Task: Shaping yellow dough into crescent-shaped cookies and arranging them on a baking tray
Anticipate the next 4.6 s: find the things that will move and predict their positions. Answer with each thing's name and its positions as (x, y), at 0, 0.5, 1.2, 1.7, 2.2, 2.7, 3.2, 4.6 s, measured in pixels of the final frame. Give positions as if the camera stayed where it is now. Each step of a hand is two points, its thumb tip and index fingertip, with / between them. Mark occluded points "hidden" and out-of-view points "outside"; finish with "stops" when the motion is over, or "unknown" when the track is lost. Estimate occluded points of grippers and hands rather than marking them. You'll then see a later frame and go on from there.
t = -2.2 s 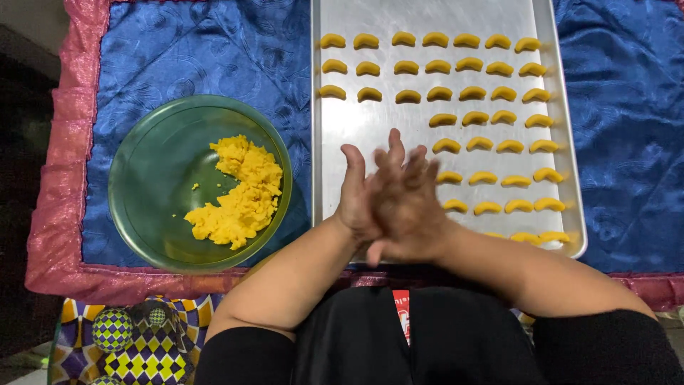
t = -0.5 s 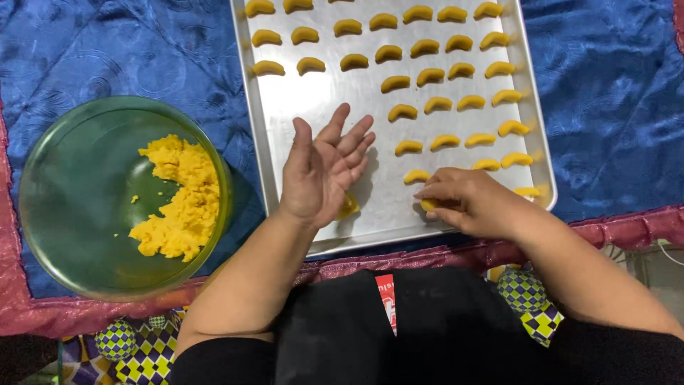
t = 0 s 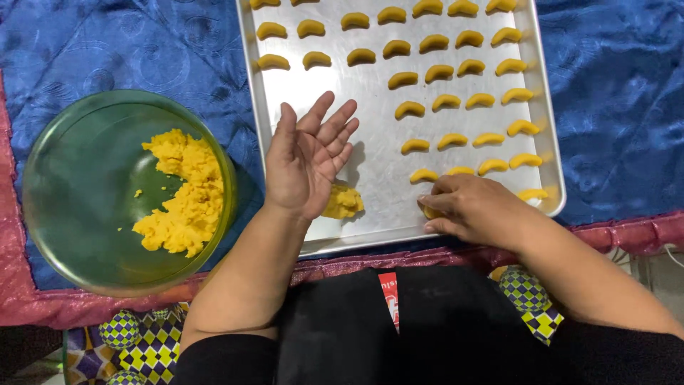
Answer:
left hand: (279, 109)/(332, 94) (292, 103)/(326, 88) (317, 112)/(345, 101) (289, 114)/(369, 110) (296, 251)/(291, 107) (265, 126)/(350, 113) (294, 136)/(380, 111) (322, 107)/(400, 123)
right hand: (423, 229)/(422, 209) (349, 210)/(339, 198) (369, 165)/(354, 158) (341, 174)/(326, 80) (305, 188)/(313, 103) (311, 233)/(328, 112) (318, 184)/(343, 60) (336, 257)/(324, 159)

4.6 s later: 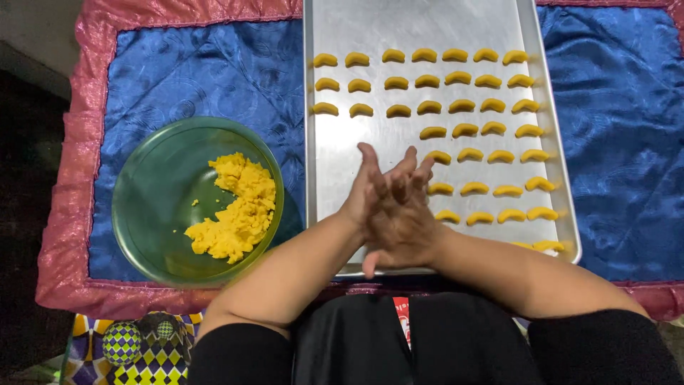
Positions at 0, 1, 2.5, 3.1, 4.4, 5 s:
left hand: (368, 146)/(431, 166) (393, 152)/(409, 148) (329, 156)/(418, 146) (348, 253)/(367, 144) (352, 147)/(421, 145) (334, 143)/(421, 133)
right hand: (361, 279)/(364, 189) (392, 195)/(379, 193) (366, 214)/(388, 150) (360, 234)/(383, 138) (346, 262)/(357, 163) (377, 178)/(406, 108)

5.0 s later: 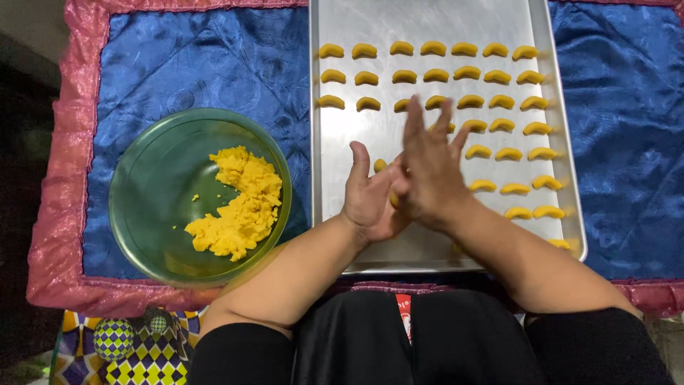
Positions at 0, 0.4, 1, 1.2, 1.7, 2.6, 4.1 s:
small yellow dough piece: (394, 199) (400, 198) (409, 196) (412, 196) hidden hidden (406, 193)
left hand: (343, 139)/(432, 130) (362, 149)/(432, 136) (357, 152)/(424, 139) (351, 147)/(425, 132) (363, 151)/(436, 140) (362, 155)/(428, 150) (350, 149)/(410, 133)
right hand: (386, 176)/(416, 104) (375, 172)/(420, 98) (361, 278)/(363, 184) (393, 205)/(424, 116) (407, 182)/(430, 101) (397, 188)/(410, 111) (388, 180)/(427, 115)

